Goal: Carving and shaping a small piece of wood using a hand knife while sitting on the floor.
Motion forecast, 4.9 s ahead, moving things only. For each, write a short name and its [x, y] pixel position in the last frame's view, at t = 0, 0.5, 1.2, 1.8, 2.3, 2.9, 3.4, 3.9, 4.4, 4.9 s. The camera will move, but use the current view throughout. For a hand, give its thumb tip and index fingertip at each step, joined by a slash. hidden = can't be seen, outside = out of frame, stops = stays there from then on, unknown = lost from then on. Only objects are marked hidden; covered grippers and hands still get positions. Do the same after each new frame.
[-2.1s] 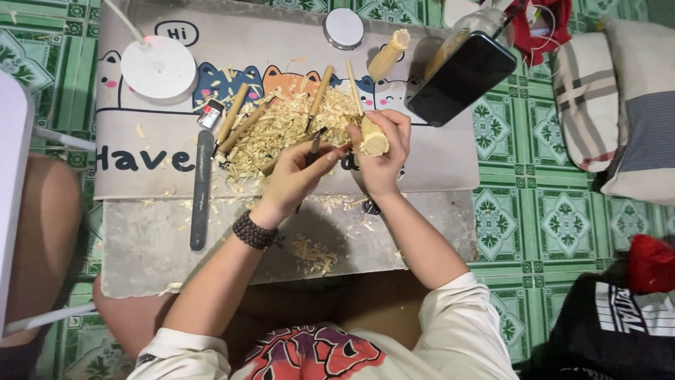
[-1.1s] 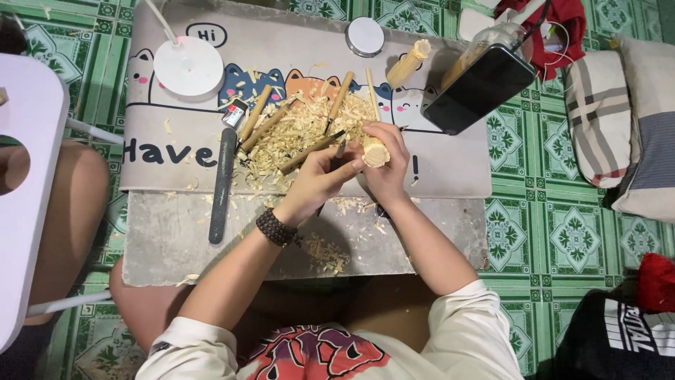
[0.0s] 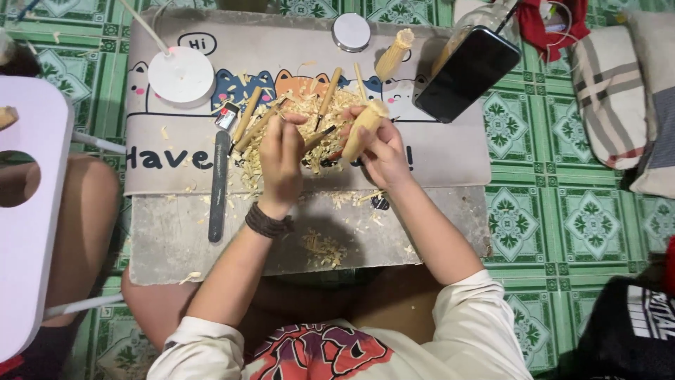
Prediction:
pale partly carved wooden piece: [364, 130] [349, 145] [353, 145] [350, 139] [350, 137] [348, 139] [349, 140] [356, 141] [365, 149] [359, 144]
slim black craft knife: [283, 142] [319, 153] [324, 151] [327, 149] [327, 144] [318, 153] [320, 152] [327, 159] [336, 163] [331, 161]
left hand: [290, 123]/[307, 122] [331, 152]/[328, 146] [329, 153]/[327, 148] [328, 164]/[330, 150] [329, 153]/[326, 156] [321, 157]/[326, 155] [322, 156]/[327, 155] [333, 157]/[334, 158] stops
right hand: [362, 125]/[357, 107] [345, 147]/[340, 128] [336, 150]/[347, 155] [336, 148]/[348, 149] [333, 141]/[347, 146] [334, 141]/[344, 150] [335, 142]/[344, 153] [338, 153]/[339, 135] [341, 164]/[350, 143] [344, 159]/[351, 144]

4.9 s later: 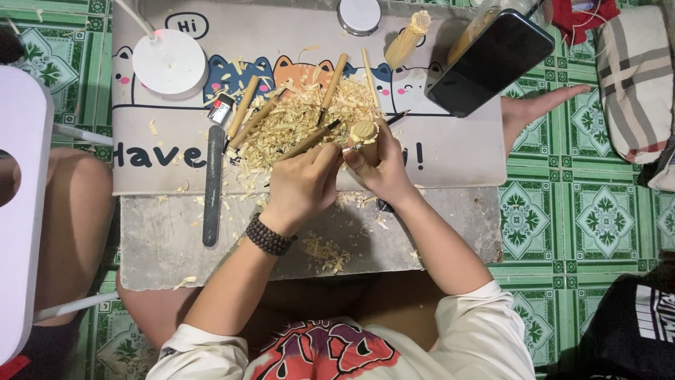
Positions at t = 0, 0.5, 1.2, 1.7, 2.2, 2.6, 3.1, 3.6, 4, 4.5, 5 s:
pale partly carved wooden piece: [365, 137] [359, 133] [357, 137] [356, 137] [357, 137] [358, 136] [368, 150] [367, 154] [361, 147] [363, 143] [365, 161]
slim black craft knife: [333, 157] [323, 152] [322, 155] [323, 156] [323, 155] [329, 153] [339, 166] [341, 170] [336, 165] [337, 162] [341, 174]
left hand: [338, 156]/[338, 157] [330, 151]/[331, 156] [326, 151]/[330, 154] [321, 154]/[329, 150] [323, 154]/[331, 146] [330, 150]/[334, 152] [344, 168]/[341, 174] [345, 168]/[339, 176] [336, 171]/[334, 172] [337, 166]/[338, 163] [348, 172]/[344, 180]
right hand: [347, 154]/[356, 137] [344, 143]/[351, 133] [342, 143]/[350, 145] [342, 142]/[354, 158] [344, 137]/[353, 157] [339, 148]/[348, 143] [352, 169]/[352, 149] [356, 175]/[345, 156] [353, 167]/[343, 151] [349, 164]/[343, 146] [339, 183]/[352, 159]

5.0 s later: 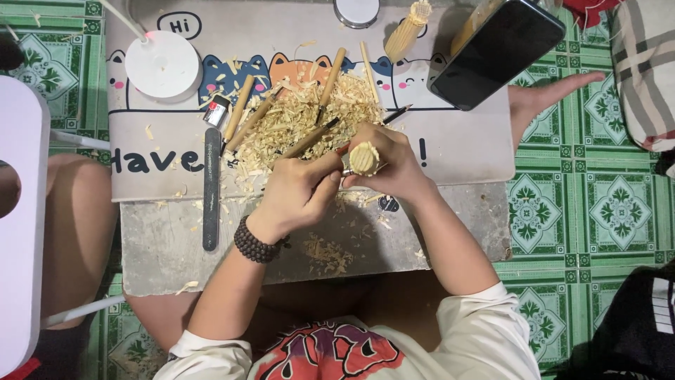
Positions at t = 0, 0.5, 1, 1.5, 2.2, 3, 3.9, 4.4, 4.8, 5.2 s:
pale partly carved wooden piece: [363, 159] [378, 160] [363, 156] [363, 157] [365, 156] [390, 143] [356, 71] [166, 27] [73, 110] [2, 120]
slim black craft knife: [337, 174] [339, 180] [325, 158] [322, 159] [322, 159] [310, 145] [258, 162] [154, 214] [216, 201] [227, 231]
left hand: [345, 173]/[342, 180] [347, 176]/[330, 194] [353, 168]/[352, 168] [356, 168]/[351, 164] [354, 169]/[354, 164] [335, 155]/[339, 149] [266, 159]/[254, 133] [156, 218]/[147, 200] [225, 218]/[206, 197] [283, 240]/[286, 213]
right hand: [337, 182]/[350, 157] [344, 192]/[363, 155] [338, 164]/[352, 138] [342, 164]/[351, 141] [345, 162]/[352, 143] [356, 135]/[378, 122] [325, 52]/[349, 42] [136, 31]/outside [76, 144]/[42, 117] outside

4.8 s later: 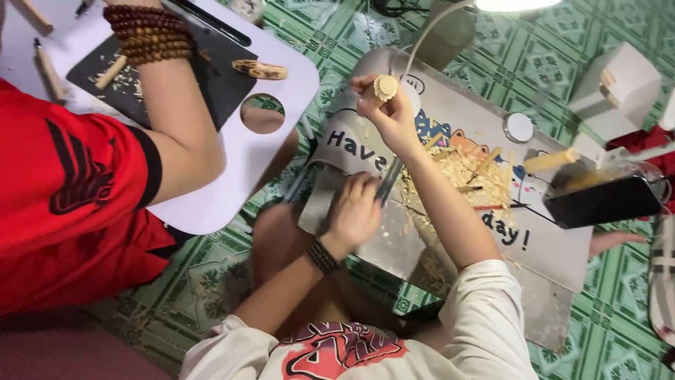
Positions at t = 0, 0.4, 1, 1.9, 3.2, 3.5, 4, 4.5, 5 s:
pale partly carved wooden piece: [384, 89] [359, 72] [413, 126] [540, 209] [570, 239] [585, 220] [554, 235] [574, 252] [592, 263]
slim black craft knife: [378, 188] [374, 209] stops
carving tool with thick brown wooden handle: [464, 190] [464, 190] [464, 190] [464, 190] [464, 190] [464, 190] [464, 190] [502, 207] [565, 250]
left hand: [378, 203]/[378, 181] [406, 242]/[415, 225] [436, 243]/[441, 249] [441, 233]/[455, 211] [550, 227]/[576, 207] [504, 210]/[523, 180] [458, 198]/[461, 196] [501, 210]/[508, 206] [566, 254]/[585, 248]
right hand: [362, 105]/[364, 82] [339, 82]/[341, 64] [385, 119]/[402, 97] [531, 219]/[539, 196] [540, 231]/[592, 210] [605, 225]/[604, 208] [572, 230]/[560, 216] [567, 247]/[566, 234] [576, 270]/[584, 240]

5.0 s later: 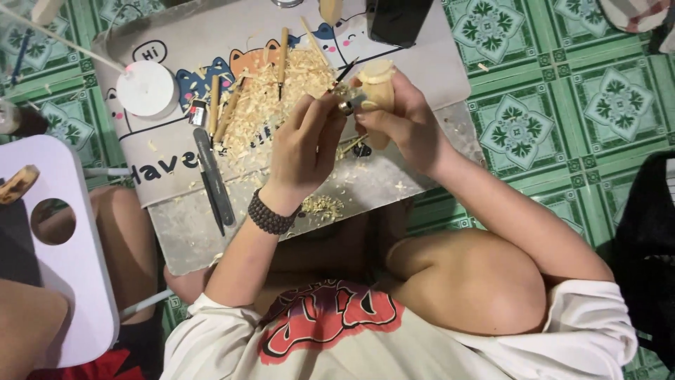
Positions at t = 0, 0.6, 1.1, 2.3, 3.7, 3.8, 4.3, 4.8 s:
pale partly carved wooden piece: [378, 97] [391, 93] [396, 100] [375, 103] [397, 66] [385, 83] [371, 88] [348, 115]
slim black craft knife: [213, 204] [213, 204] [213, 204] [218, 198] [285, 106] [286, 105] [311, 104] [311, 127]
carving tool with thick brown wooden handle: [329, 118] [248, 108] [251, 137] stops
left hand: [338, 118]/[341, 99] [250, 108]/[247, 109] [312, 107]/[308, 109] [207, 172]/[196, 180] [284, 116]/[287, 109] [290, 111]/[292, 104] [315, 109]/[317, 102] [314, 134]/[317, 123]
right hand: [366, 122]/[353, 81] [364, 101]/[374, 66] [367, 105]/[377, 85] [348, 110]/[357, 90] [409, 67]/[394, 18] [394, 85]/[381, 37] [357, 101]/[366, 77] [331, 123]/[336, 106]

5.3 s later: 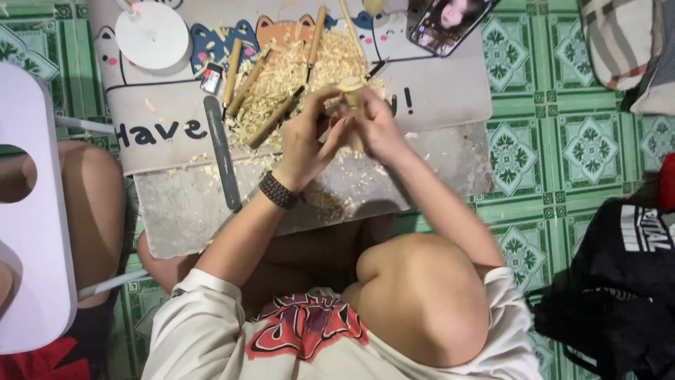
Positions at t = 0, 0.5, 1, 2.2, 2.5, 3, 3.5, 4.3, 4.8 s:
pale partly carved wooden piece: [352, 98] [345, 108] [364, 107] [365, 101] stops
slim black craft knife: [328, 114] [318, 108] [334, 104] [338, 102] stops
left hand: [344, 115]/[341, 92] [335, 107]/[332, 108] [344, 113]/[341, 109] [344, 115]/[344, 110] [339, 115]/[341, 113] [342, 117]/[342, 117] stops
right hand: [342, 116]/[339, 97] [330, 132]/[334, 108] [359, 110]/[353, 91] [350, 110]/[353, 92] [347, 108]/[351, 100] [346, 107]/[351, 105] [348, 108]/[352, 110] [347, 101]/[344, 101] [346, 98]/[344, 101]

